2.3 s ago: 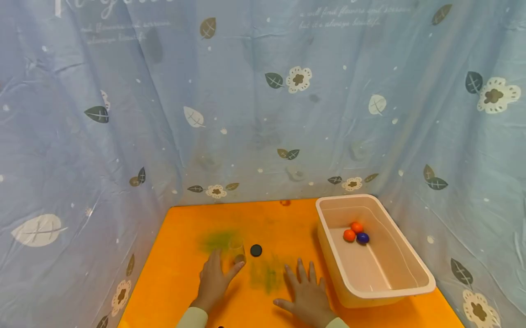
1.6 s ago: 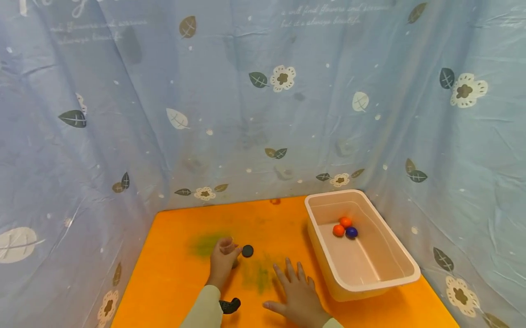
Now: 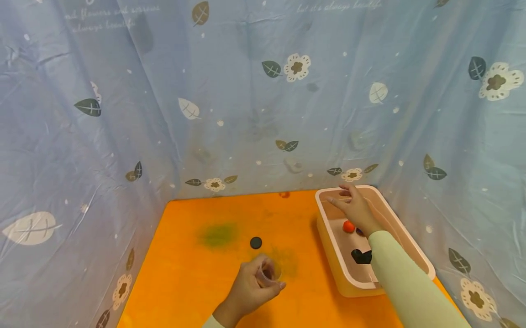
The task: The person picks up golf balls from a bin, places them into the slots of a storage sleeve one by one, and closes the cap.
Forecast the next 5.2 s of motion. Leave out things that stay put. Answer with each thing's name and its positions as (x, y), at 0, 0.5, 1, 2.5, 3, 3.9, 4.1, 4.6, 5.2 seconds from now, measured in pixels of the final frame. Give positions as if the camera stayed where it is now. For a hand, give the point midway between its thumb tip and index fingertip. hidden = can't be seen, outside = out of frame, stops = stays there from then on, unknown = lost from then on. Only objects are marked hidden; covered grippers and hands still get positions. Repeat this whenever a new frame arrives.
orange golf ball: (348, 227) (348, 227) (341, 219) (312, 207) (282, 241) (262, 271) (259, 275) (256, 276) (254, 277)
left hand: (281, 282) (278, 280) (277, 275) (273, 275) (274, 275) (276, 275) (275, 276) stops
right hand: (336, 191) (342, 212) (343, 227) (310, 208) (283, 245) (274, 258) (277, 256) (292, 227) (322, 200)

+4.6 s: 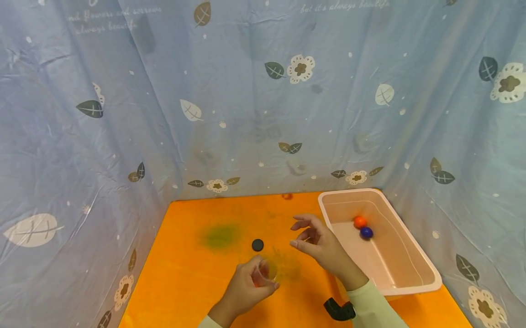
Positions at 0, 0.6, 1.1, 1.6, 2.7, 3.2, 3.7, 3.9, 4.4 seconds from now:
clear plastic storage sleeve: (264, 272) (262, 274) (259, 274) (257, 274) (255, 276) (251, 278) (251, 278) (252, 279) (256, 278)
orange golf ball: (256, 282) (255, 284) (252, 285) (250, 285) (249, 286) (245, 288) (245, 289) (246, 289) (249, 288)
blue golf ball: (367, 233) (367, 233) (367, 233) (367, 233) hidden (350, 232) (352, 224) (354, 217) (342, 206)
left hand: (275, 283) (272, 282) (269, 282) (268, 283) (265, 283) (261, 285) (262, 285) (263, 286) (265, 287)
right hand: (294, 232) (325, 204) (349, 189) (359, 200) (352, 230) (352, 237) (354, 231) (354, 221) (341, 204)

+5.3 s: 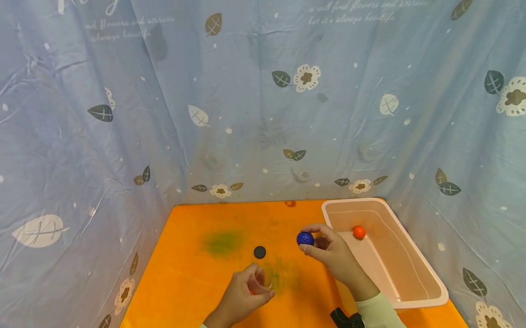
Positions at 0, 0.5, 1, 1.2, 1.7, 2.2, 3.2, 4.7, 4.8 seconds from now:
blue golf ball: (305, 240) (277, 273) (274, 282) (269, 285) (261, 294) (259, 294) (258, 293) (252, 293) (251, 292)
right hand: (303, 241) (276, 275) (270, 283) (270, 284) (278, 273) (294, 251) (344, 212) (360, 222) (358, 225)

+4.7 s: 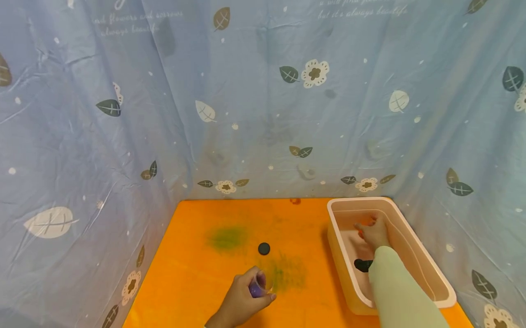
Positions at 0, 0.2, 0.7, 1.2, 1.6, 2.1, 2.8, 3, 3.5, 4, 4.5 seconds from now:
orange golf ball: (362, 231) (365, 225) (361, 227) (361, 226) (365, 218) (367, 209) (349, 204) (337, 210) (307, 233) (286, 259) (281, 274)
left hand: (272, 293) (271, 292) (268, 291) (267, 292) (271, 293) (274, 294) (277, 294) (277, 293) (279, 292) (280, 291) (284, 289)
right hand: (366, 221) (365, 224) (362, 232) (362, 230) (364, 221) (362, 208) (343, 203) (331, 209) (301, 237) (280, 264) (274, 278)

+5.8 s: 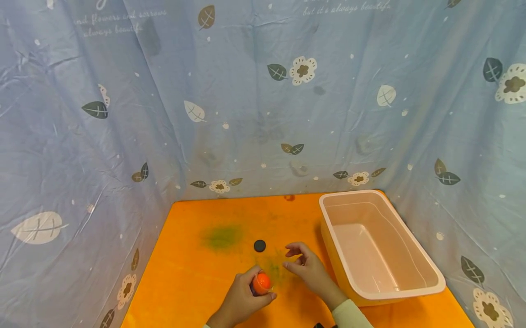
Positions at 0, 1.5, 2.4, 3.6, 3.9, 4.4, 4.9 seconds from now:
clear plastic storage sleeve: (261, 285) (252, 288) (248, 290) (260, 287) stops
black round cap: (260, 245) (259, 244) (259, 246) (278, 256) (274, 266) (271, 277) (269, 281)
blue golf ball: (254, 290) (244, 292) (241, 295) (253, 290) stops
orange golf ball: (261, 283) (253, 287) (249, 288) (261, 284) (262, 283) (262, 284) (260, 287)
left hand: (274, 291) (266, 293) (262, 295) (274, 293) stops
right hand: (285, 257) (260, 243) (259, 249) (276, 259) (275, 269) (269, 280) (268, 289)

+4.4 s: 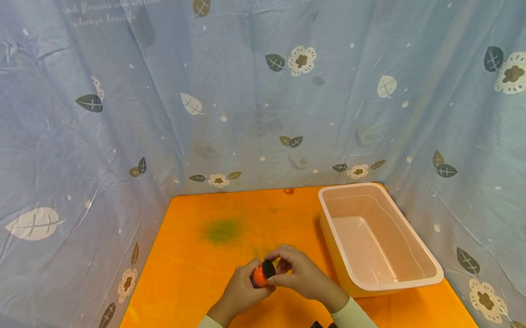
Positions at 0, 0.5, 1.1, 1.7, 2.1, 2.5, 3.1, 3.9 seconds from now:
clear plastic storage sleeve: (260, 278) (259, 279) (262, 284) (262, 285) (263, 280) (265, 266) (265, 256) (263, 257)
black round cap: (269, 269) (267, 273) (268, 278) (269, 281) (269, 275) (267, 260) (265, 250) (265, 249)
orange golf ball: (260, 276) (258, 279) (260, 284) (260, 285) (261, 280) (264, 268) (264, 259) (263, 258)
left hand: (274, 284) (275, 284) (277, 291) (272, 298) (278, 286) (280, 267) (280, 254) (273, 256)
right hand: (267, 272) (266, 280) (268, 287) (267, 290) (268, 281) (281, 265) (293, 278) (287, 274)

